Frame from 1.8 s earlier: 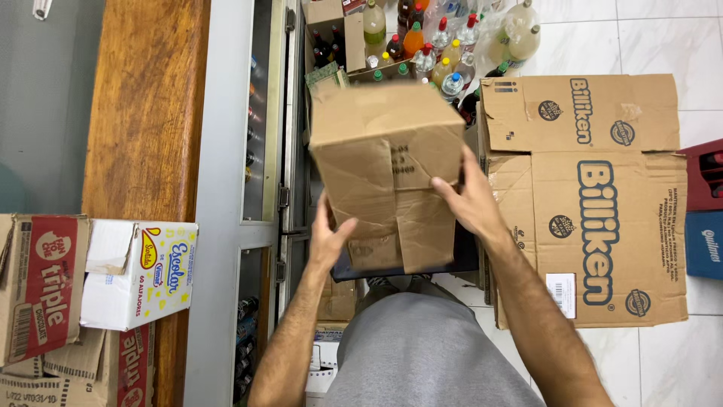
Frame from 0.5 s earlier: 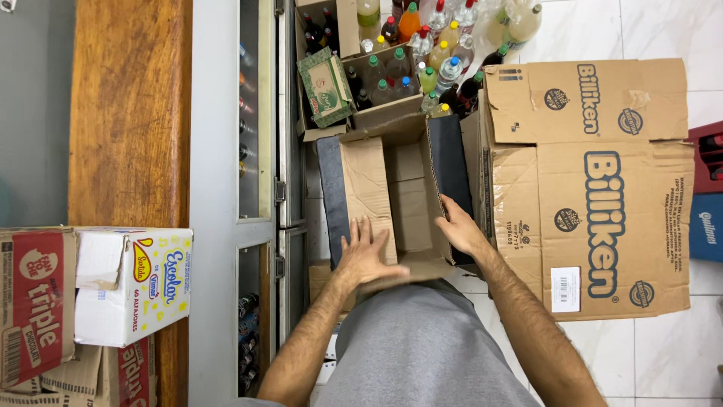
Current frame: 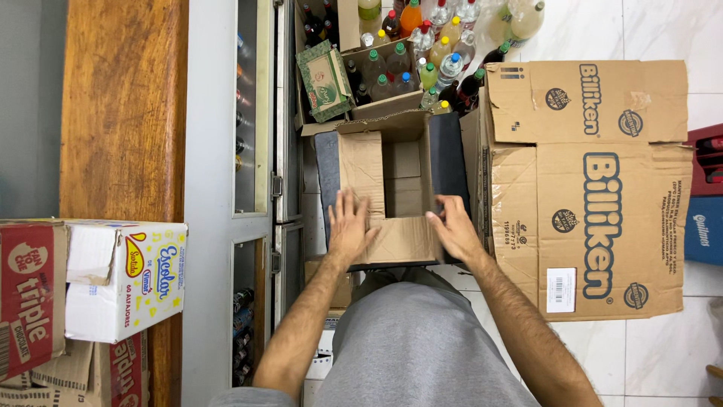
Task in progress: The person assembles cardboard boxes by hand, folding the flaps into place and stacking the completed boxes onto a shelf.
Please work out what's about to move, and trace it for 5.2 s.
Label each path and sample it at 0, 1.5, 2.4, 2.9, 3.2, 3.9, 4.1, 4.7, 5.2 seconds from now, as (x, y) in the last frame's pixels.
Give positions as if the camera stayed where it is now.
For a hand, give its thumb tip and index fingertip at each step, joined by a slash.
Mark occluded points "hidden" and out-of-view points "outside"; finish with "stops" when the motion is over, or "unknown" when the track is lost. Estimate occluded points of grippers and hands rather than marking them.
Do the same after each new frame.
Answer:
plain brown cardboard box: (390, 190) (394, 206) (271, 108) (161, 112) (124, 108) (72, 121) stops
Billiken cardboard box: (587, 192) (587, 192) (587, 192) (587, 192) (587, 192) (587, 192) (587, 192) (640, 204) (642, 208)
left hand: (379, 230)/(367, 199) (361, 234)/(346, 228) (279, 232)/(237, 218) (182, 207)/(140, 214) (188, 194)/(151, 198) (346, 191)/(332, 171) (426, 197)/(415, 177) (504, 223)/(483, 197) (464, 204)/(444, 189)
right hand: (430, 214)/(437, 199) (431, 216)/(438, 216) (336, 177)/(329, 116) (167, 125)/(177, 64) (143, 165)/(136, 102) (307, 175)/(298, 136) (440, 163)/(443, 132) (634, 233)/(669, 223) (660, 248)/(660, 238)

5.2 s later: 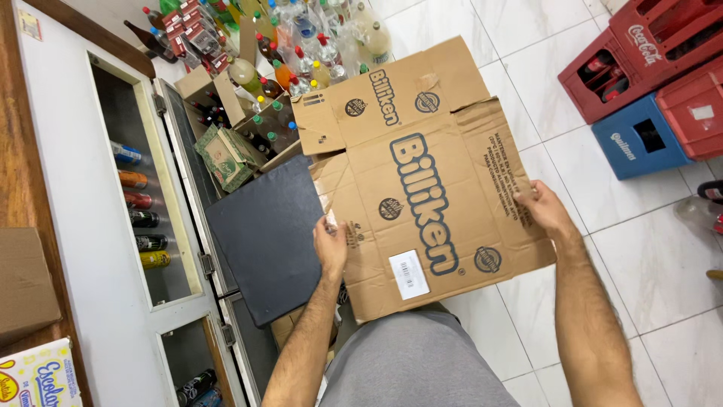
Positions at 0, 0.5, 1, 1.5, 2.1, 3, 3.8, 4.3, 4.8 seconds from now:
Billiken cardboard box: (420, 181) (345, 231) (129, 311) (7, 347) outside (80, 285) (82, 272) (122, 287) (110, 292)
left hand: (342, 223)/(324, 216) (258, 253)/(261, 252) (181, 264)/(207, 249) (171, 272)/(138, 244) (130, 274)/(106, 239) (250, 370)/(213, 305) (248, 304)/(233, 268) (216, 247)/(164, 228) (196, 265)/(159, 244)
right hand: (512, 197)/(515, 187) (434, 226)/(421, 204) (196, 304)/(208, 286) (161, 335)/(177, 307) (260, 267)/(235, 212) (206, 137)/(201, 131) (175, 109)/(188, 125) (212, 159)/(212, 159) (226, 159)/(229, 161)

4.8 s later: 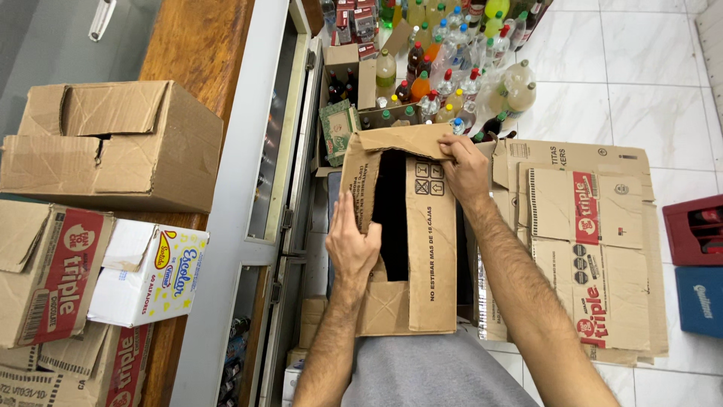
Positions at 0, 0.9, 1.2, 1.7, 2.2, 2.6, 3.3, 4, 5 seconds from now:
Billiken cardboard box: (401, 228) (397, 233) (395, 231) (408, 178) (410, 178) (409, 219) (413, 214) (402, 220) (402, 224)
left hand: (374, 228)/(349, 193) (381, 220)/(371, 212) (369, 241)/(329, 211) (384, 235)/(341, 178) (352, 240)/(354, 226) (384, 251)/(363, 218) (400, 288)/(402, 266) (401, 226)/(375, 190) (352, 203)/(341, 190)
right hand: (438, 148)/(441, 151) (429, 171)/(436, 161) (437, 194)/(446, 187) (462, 186)/(475, 172) (474, 209)/(467, 188) (449, 233)/(460, 208) (453, 238)/(457, 207) (406, 169)/(402, 116) (433, 171)/(432, 166)

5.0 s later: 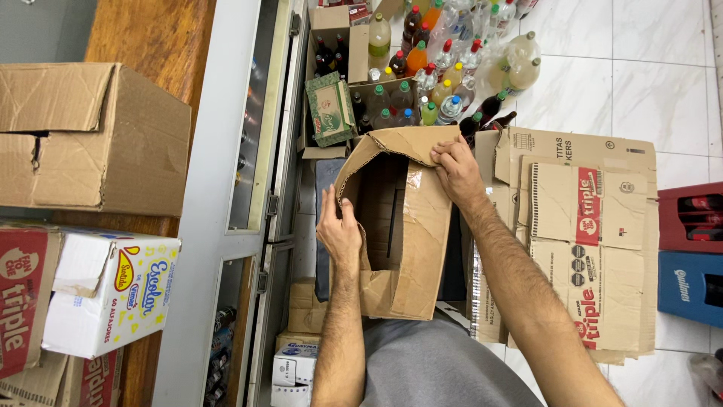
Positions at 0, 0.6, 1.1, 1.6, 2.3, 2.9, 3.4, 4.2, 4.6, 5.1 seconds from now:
Billiken cardboard box: (398, 220) (399, 223) (406, 227) (402, 226) (367, 291) outside outside outside outside outside
left hand: (344, 199)/(331, 184) (381, 199)/(359, 182) (360, 274)/(346, 241) (379, 301)/(349, 263) outside/(303, 380) outside outside outside outside outside
right hand: (433, 161)/(431, 156) (429, 166)/(424, 162) (442, 260)/(456, 226) (429, 295)/(446, 251) (438, 360)/(434, 298) outside outside outside outside outside

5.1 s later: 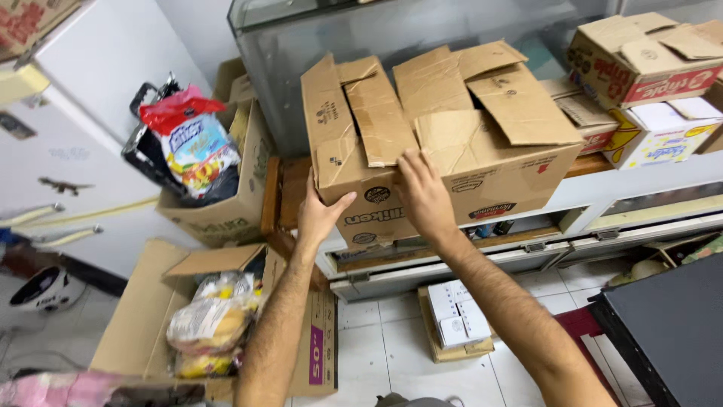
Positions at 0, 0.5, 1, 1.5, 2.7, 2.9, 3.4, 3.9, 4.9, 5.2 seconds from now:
left hand: (359, 193)/(312, 167) (368, 206)/(326, 154) (383, 221)/(328, 177) (569, 344)/(568, 283) outside outside outside outside outside outside
right hand: (397, 185)/(398, 160) (404, 188)/(389, 151) (417, 217)/(414, 172) (558, 297)/(582, 260) outside outside outside outside outside outside

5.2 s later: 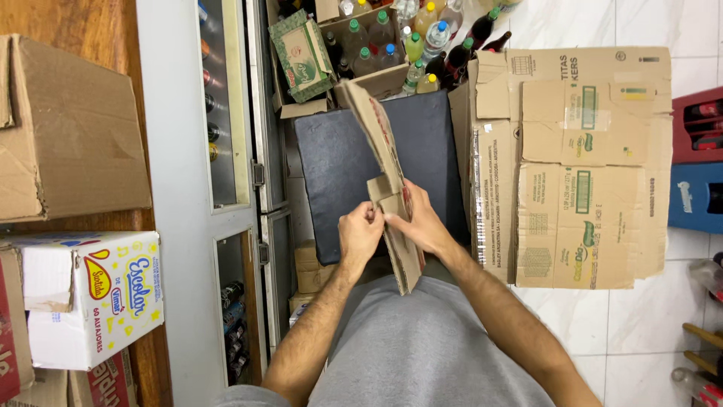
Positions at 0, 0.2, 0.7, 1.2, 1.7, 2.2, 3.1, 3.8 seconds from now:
small Triple cardboard box with red stripe: (386, 184) (387, 187) (387, 191) (380, 202) (379, 190) (385, 183) (375, 185) (374, 186)
left hand: (377, 212)/(377, 209) (381, 216)/(380, 209) (347, 221)/(344, 215) (315, 207)/(304, 197) (336, 187)/(330, 168) (398, 238)/(383, 210) (377, 184)/(336, 148) (341, 180)/(325, 165)
right hand: (382, 214)/(402, 178) (381, 213)/(399, 177) (428, 207)/(422, 181) (467, 240)/(456, 192) (400, 156)/(399, 135) (426, 138)/(410, 114) (402, 122)/(417, 118) (407, 146)/(406, 126)

